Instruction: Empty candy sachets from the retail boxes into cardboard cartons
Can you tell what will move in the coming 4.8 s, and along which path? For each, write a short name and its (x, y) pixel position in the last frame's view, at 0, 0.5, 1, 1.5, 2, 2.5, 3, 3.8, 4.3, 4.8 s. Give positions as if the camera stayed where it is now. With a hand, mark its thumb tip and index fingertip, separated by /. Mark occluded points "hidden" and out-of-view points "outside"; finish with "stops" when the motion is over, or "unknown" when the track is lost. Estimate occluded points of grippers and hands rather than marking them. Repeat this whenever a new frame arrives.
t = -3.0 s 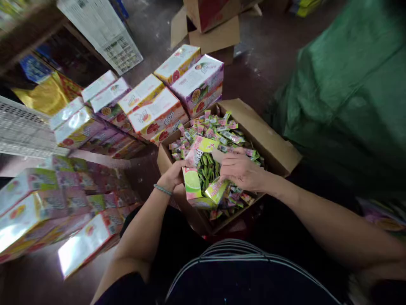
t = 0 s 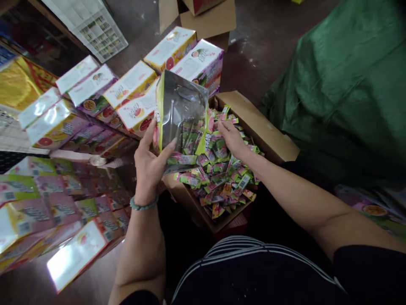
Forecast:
green and pink candy box: (182, 121) (166, 127) (207, 156) (187, 128) (146, 122) (120, 114) (127, 116) (168, 117) (286, 177) hidden
bunch of green candy sachets: hidden (211, 166) (214, 165) (217, 163) (220, 162) (213, 163) (214, 159) (223, 162) (220, 174) (220, 174)
left hand: (179, 145)/(161, 121) (155, 145)/(147, 126) (192, 149)/(190, 133) (177, 141)/(171, 123) (138, 137)/(133, 126) (117, 136)/(113, 126) (120, 133)/(117, 128) (147, 139)/(149, 127) (264, 200)/(260, 158) (193, 157)/(196, 149)

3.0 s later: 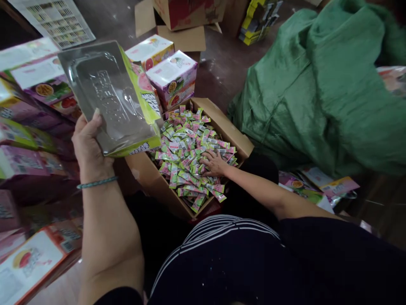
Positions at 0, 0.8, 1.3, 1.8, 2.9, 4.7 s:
green and pink candy box: (111, 99) (153, 103) (243, 153) hidden hidden hidden
orange and pink candy box: (113, 105) (113, 105) (113, 105) (113, 105) (128, 117) (195, 152)
bunch of green candy sachets: (190, 157) (199, 157) (197, 165) stops
left hand: (102, 114)/(97, 109) (133, 119)/(134, 111) (230, 167)/(226, 142) (176, 137)/(177, 135) (140, 125)/(144, 127) (188, 150)/(187, 126)
right hand: (203, 176)/(200, 161) (185, 191)/(181, 179) (250, 166)/(264, 142) (249, 150)/(256, 121) (135, 137)/(114, 109) (198, 136)/(196, 126)

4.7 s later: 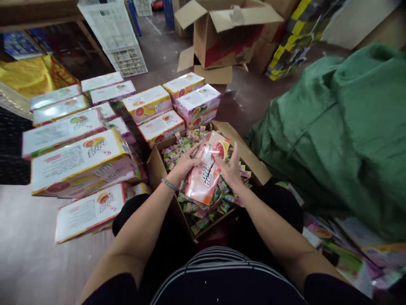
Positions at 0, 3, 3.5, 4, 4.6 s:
orange and pink candy box: (207, 168) (194, 127) (190, 125) (190, 137) (173, 141)
bunch of red-pink candy sachets: hidden (208, 169) (214, 169) (217, 164) (214, 153)
right hand: (212, 153)/(212, 144) (215, 134)/(218, 140) (217, 133)/(218, 137) (215, 134)/(217, 141) (181, 180)/(187, 172)

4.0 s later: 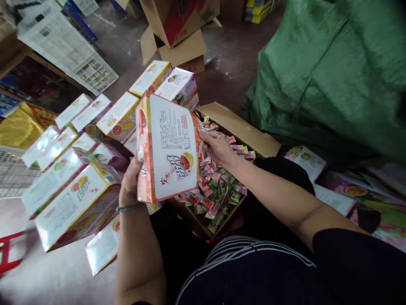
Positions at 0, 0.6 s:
orange and pink candy box: (167, 148) (154, 156)
bunch of red-pink candy sachets: (209, 165) (201, 156)
left hand: (137, 147)/(150, 142) (135, 157)/(145, 149)
right hand: (196, 132)/(201, 139) (174, 199)/(179, 185)

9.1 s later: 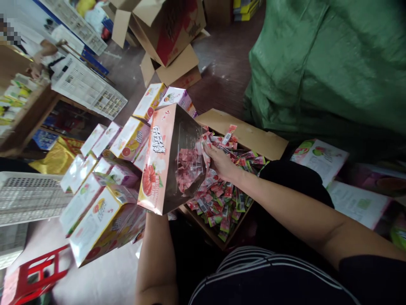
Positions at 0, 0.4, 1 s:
orange and pink candy box: (171, 158) (182, 152) (117, 161)
bunch of red-pink candy sachets: (197, 168) (210, 180) (210, 180)
right hand: (201, 145)/(200, 152) (204, 136)/(199, 145) (232, 156)/(229, 151)

